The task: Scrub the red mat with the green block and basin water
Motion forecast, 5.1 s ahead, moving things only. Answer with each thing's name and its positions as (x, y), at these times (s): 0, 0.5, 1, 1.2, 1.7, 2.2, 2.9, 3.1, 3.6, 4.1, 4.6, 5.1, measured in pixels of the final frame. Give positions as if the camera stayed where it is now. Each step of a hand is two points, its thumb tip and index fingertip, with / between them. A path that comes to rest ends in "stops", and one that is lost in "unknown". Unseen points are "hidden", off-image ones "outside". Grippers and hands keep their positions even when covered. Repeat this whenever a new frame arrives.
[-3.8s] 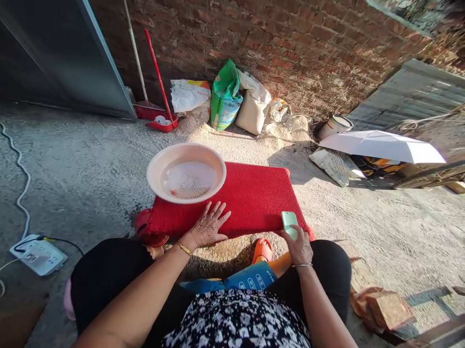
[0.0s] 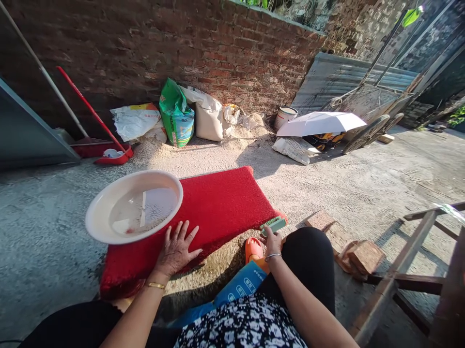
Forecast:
green scrub brush: (273, 226) (271, 228) (266, 231) (263, 227) (261, 231) (256, 236) (250, 239) (248, 236) (227, 257) (223, 233) (246, 212) (279, 204)
right hand: (265, 225)/(267, 229) (264, 226)/(264, 230) (260, 229)/(261, 234) (257, 226)/(259, 229) (256, 231)/(254, 233) (252, 234)/(252, 239) (246, 237)/(248, 243) (244, 234)/(243, 239) (228, 263)/(233, 266) (225, 249)/(226, 228) (244, 220)/(247, 211) (271, 207)/(278, 203)

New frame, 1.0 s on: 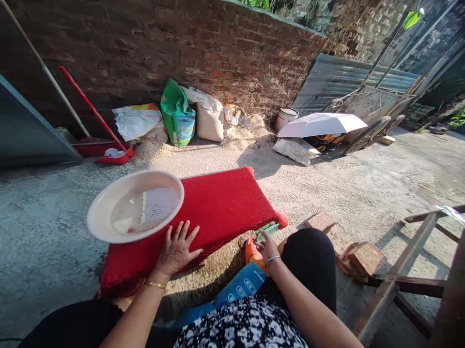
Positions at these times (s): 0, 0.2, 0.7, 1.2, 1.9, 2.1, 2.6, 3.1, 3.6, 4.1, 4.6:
green scrub brush: (267, 231) (263, 227) (261, 231) (257, 236) (250, 239) (248, 236) (227, 257) (223, 233) (246, 213) (279, 205) (214, 224)
right hand: (260, 229)/(262, 234) (258, 227)/(259, 229) (256, 231)/(255, 233) (252, 234)/(252, 239) (246, 237)/(248, 244) (244, 234)/(243, 239) (228, 263)/(233, 266) (225, 249)/(226, 228) (244, 221)/(247, 211) (272, 207)/(279, 204) (214, 235)/(216, 221)

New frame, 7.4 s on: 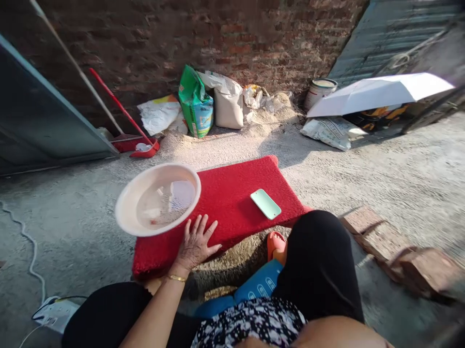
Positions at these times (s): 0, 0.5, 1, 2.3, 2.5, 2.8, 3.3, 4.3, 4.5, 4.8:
green scrub brush: (266, 204) (266, 204) (266, 204) (260, 201) (239, 206) (218, 221) (223, 209) (228, 201) (270, 185) (257, 186)
left hand: (218, 243)/(216, 222) (219, 245)/(216, 222) (219, 246)/(216, 222) (211, 238)/(204, 219) (211, 238)/(204, 219) (211, 237)/(202, 218) (214, 234)/(205, 216) stops

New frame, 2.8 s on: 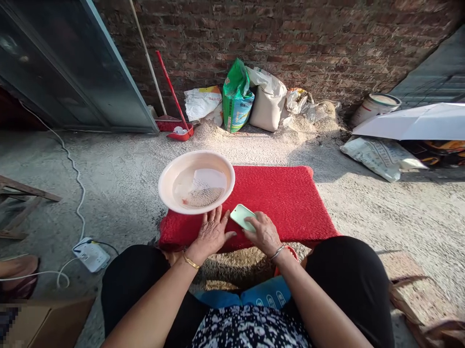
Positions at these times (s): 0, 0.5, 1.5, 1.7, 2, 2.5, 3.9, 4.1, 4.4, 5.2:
green scrub brush: (244, 217) (252, 207) (256, 201) (303, 197) (290, 195) (281, 198) (324, 198) (318, 195) (248, 203) (311, 192)
right hand: (246, 229)/(246, 220) (252, 216)/(255, 209) (255, 211)/(257, 203) (297, 201)/(301, 197) (285, 200)/(289, 197) (277, 205)/(280, 200) (315, 201)/(323, 200) (309, 200)/(314, 197) (253, 215)/(250, 203) (303, 198)/(310, 196)

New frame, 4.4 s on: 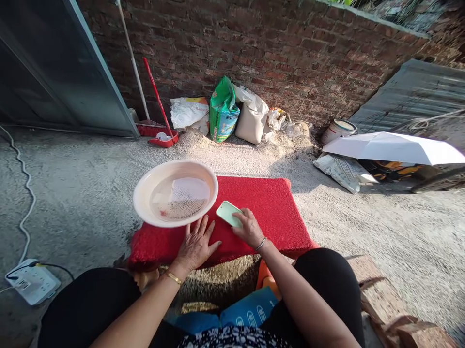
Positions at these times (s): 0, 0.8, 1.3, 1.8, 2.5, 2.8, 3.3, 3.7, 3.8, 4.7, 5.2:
green scrub brush: (230, 215) (288, 203) (247, 201) (300, 204) (257, 197) (299, 204) (235, 205) (268, 194) (281, 194) (243, 194) (299, 198)
right hand: (235, 226)/(233, 214) (282, 209)/(288, 207) (247, 211)/(249, 204) (294, 207)/(301, 209) (253, 204)/(258, 199) (292, 205)/(299, 207) (236, 216)/(237, 207) (265, 202)/(269, 197) (277, 202)/(283, 199) (242, 204)/(245, 197) (294, 200)/(299, 202)

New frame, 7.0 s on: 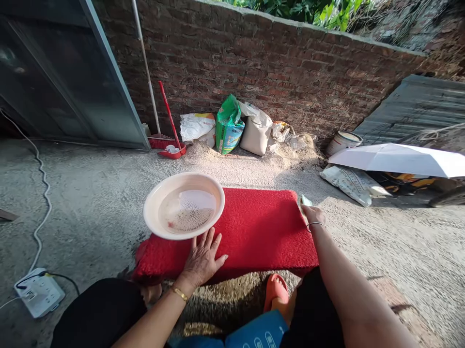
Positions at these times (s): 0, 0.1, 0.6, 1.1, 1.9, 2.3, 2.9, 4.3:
green scrub brush: (305, 203) (294, 197) (238, 196) (305, 201) (262, 189) (295, 200) (234, 218) (258, 219)
right hand: (301, 204)/(303, 207) (291, 201)/(293, 203) (238, 206)/(240, 199) (301, 202)/(301, 206) (259, 195)/(263, 193) (283, 207)/(287, 208) (232, 229)/(237, 223) (255, 229)/(258, 225)

